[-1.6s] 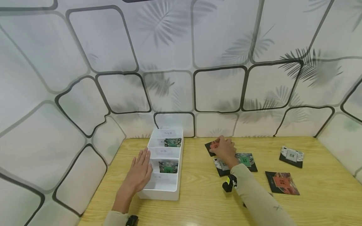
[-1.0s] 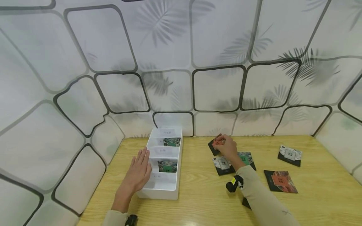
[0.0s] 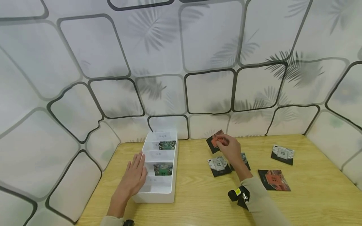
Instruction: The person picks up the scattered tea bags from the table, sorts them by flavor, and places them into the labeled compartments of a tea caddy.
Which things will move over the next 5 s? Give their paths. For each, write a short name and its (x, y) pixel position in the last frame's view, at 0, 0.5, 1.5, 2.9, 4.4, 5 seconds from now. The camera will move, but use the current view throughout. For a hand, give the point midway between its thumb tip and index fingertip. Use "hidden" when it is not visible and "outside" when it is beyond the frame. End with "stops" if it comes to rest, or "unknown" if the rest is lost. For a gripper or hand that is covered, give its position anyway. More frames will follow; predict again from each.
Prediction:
red and black tea bag: (217, 141) (220, 141) (219, 140) (203, 145) (184, 156) (174, 160)
right hand: (216, 139) (221, 139) (224, 137) (208, 141) (189, 152) (180, 154)

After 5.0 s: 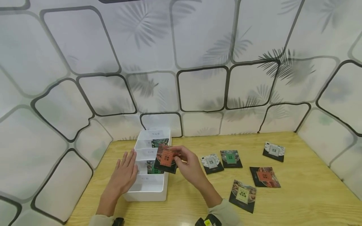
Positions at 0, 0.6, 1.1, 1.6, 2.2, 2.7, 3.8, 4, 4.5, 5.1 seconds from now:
red and black tea bag: (166, 159) (158, 164) (152, 172) (150, 177) (151, 181) (153, 184) stops
right hand: (172, 153) (164, 159) (157, 167) (154, 173) (154, 178) (160, 174) (201, 152) (206, 153) (208, 158) (208, 160)

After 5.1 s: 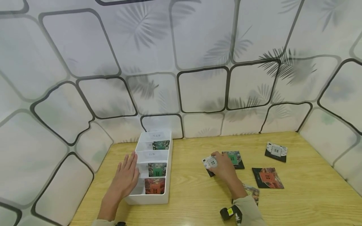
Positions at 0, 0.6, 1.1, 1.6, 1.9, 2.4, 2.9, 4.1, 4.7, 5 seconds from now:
white and black tea bag: (212, 164) (212, 163) (212, 159) (212, 157) (210, 156) (203, 153) (198, 149) (181, 144) (169, 141) (163, 141)
right hand: (210, 161) (209, 159) (211, 155) (213, 152) (212, 150) (207, 148) (202, 143) (185, 137) (174, 135) (168, 135)

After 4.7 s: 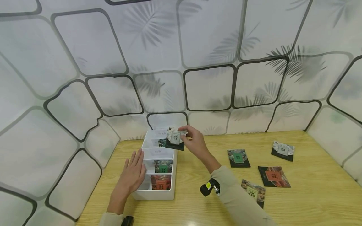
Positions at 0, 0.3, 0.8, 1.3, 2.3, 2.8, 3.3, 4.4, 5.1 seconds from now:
white and black tea bag: (175, 139) (169, 139) (164, 143) (164, 149) (164, 155) stops
right hand: (180, 133) (174, 133) (168, 137) (167, 143) (167, 147) (173, 147) (186, 146) (224, 144) (236, 148)

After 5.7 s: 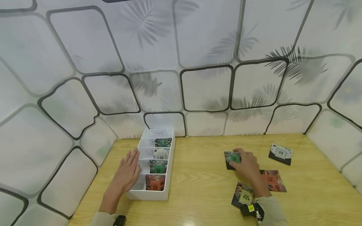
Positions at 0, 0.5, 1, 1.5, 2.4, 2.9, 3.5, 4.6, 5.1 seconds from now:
green and black tea bag: (234, 160) (234, 160) (236, 160) (235, 158) (230, 154) (226, 152) (219, 152) (204, 152) (193, 151)
right hand: (231, 156) (232, 159) (236, 157) (237, 154) (234, 150) (232, 146) (226, 148) (209, 147) (199, 146)

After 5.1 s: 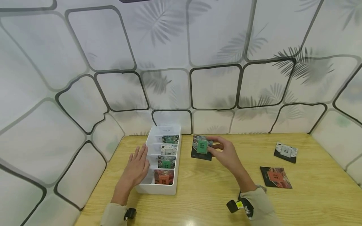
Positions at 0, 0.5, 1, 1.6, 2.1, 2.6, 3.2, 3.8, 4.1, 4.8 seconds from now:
green and black tea bag: (202, 147) (194, 148) (181, 146) (171, 147) (165, 151) (165, 155) (165, 162) stops
right hand: (207, 143) (198, 143) (186, 141) (174, 142) (169, 147) (168, 151) (170, 153) (179, 151) (187, 151) (212, 150)

